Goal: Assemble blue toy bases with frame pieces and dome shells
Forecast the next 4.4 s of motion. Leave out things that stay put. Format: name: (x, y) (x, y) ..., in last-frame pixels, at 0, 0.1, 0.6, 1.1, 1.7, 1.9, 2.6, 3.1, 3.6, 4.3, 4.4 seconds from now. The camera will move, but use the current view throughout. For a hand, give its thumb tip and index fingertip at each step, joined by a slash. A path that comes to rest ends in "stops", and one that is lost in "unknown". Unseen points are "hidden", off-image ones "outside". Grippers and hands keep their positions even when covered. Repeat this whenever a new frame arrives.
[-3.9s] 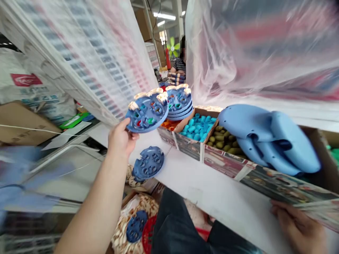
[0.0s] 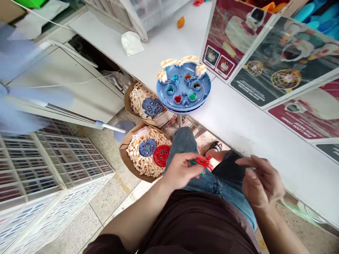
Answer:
blue toy base with cream ears and paws: (183, 86) (183, 86) (183, 86) (183, 86) (183, 86) (212, 110) (232, 120) (248, 115) stops
green plastic frame piece: (200, 171) (213, 173) (236, 177) (189, 88) (196, 85) (224, 107) (247, 117) (273, 110) stops
red plastic frame piece: (203, 162) (224, 169) (237, 169) (243, 174) (239, 174) (240, 174) (275, 186) (338, 189) (314, 175) (226, 134) (225, 132)
red plastic frame piece: hidden hidden hidden hidden hidden hidden hidden hidden outside (337, 188) (337, 188)
left hand: (204, 168)/(204, 162) (224, 178)/(232, 174) (245, 184)/(251, 168) (189, 69)/(185, 71) (196, 73)/(194, 77) (225, 94)/(225, 98) (252, 122)/(248, 115) (331, 203)/outside (302, 174)/(297, 173) (228, 125)/(227, 127) (228, 129)/(229, 125)

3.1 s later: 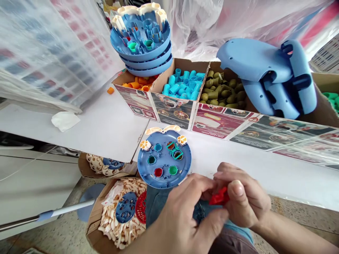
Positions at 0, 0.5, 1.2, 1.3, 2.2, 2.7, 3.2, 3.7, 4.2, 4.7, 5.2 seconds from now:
red plastic frame piece: (218, 197) (208, 190) (168, 172) (166, 171) (171, 164) stops
red plastic frame piece: hidden (220, 201) (220, 194) (220, 195) (214, 203) (164, 153) (164, 147) (165, 148) (165, 148) (162, 145) (157, 145)
left hand: (221, 210)/(221, 189) (201, 195)/(203, 192) (162, 166)/(165, 166) (164, 169)/(166, 163) (222, 217)/(217, 200) (158, 161)/(164, 156) (162, 140)/(161, 136) (179, 111)/(165, 119) (177, 129)/(172, 123) (162, 150)/(165, 148) (155, 149)/(157, 143)
right hand: (228, 187)/(212, 179) (226, 183)/(217, 180) (219, 174)/(212, 171) (219, 173)/(213, 170) (234, 205)/(221, 191) (206, 175)/(219, 166) (211, 163)/(205, 164) (263, 136)/(255, 136) (253, 139)/(245, 140) (249, 142)/(242, 144) (245, 143)/(239, 145)

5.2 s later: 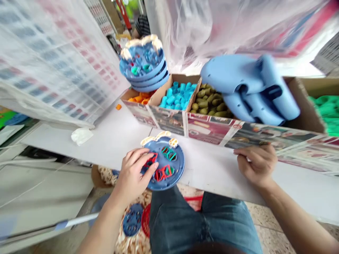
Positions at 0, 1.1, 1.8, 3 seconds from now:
blue dome shell: (279, 86) (279, 86) (292, 67) (203, 191)
blue dome shell: (232, 74) hidden (228, 57) hidden
right hand: (240, 154)/(233, 156) (240, 174)/(233, 176) (252, 198)/(243, 202) (247, 205)/(232, 193)

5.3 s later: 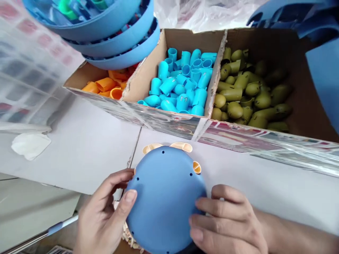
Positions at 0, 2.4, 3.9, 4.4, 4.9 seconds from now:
blue toy base with cream ears and paws: (166, 194) (158, 211) hidden hidden hidden
blue dome shell: (166, 199) (170, 209) hidden hidden hidden
left hand: (136, 186)/(130, 174) (154, 200)/(148, 187) unknown
right hand: (206, 241)/(192, 237) (196, 222)/(179, 216) unknown

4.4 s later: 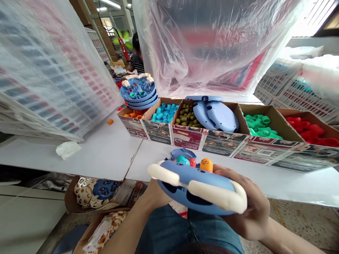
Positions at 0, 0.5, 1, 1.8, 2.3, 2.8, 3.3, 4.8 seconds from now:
blue toy base with cream ears and paws: (197, 180) (182, 173) (188, 172) (199, 181) (193, 179) (194, 169) (193, 182) hidden
blue dome shell: (195, 198) (182, 190) (187, 184) (202, 195) (192, 188) (191, 179) (189, 195) hidden
right hand: (219, 202)/(218, 177) (196, 191)/(193, 173) (192, 190)/(193, 176) (195, 196)/(196, 184) (200, 198)/(203, 189) (205, 193)/(212, 186) (207, 206)/(212, 180) unknown

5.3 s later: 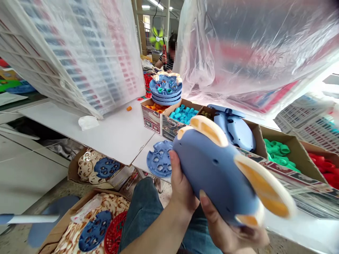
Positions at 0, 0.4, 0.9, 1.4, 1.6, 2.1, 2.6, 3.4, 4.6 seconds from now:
blue toy base with cream ears and paws: hidden (225, 162) (204, 172) (154, 139) (120, 121) (123, 119) (126, 119) stops
blue dome shell: hidden (220, 168) (202, 176) (148, 138) (119, 117) (123, 116) stops
blue toy base with cream ears and paws: (166, 85) (166, 85) (166, 85) (166, 85) (166, 85) (166, 85) (166, 85) (157, 138) (167, 159)

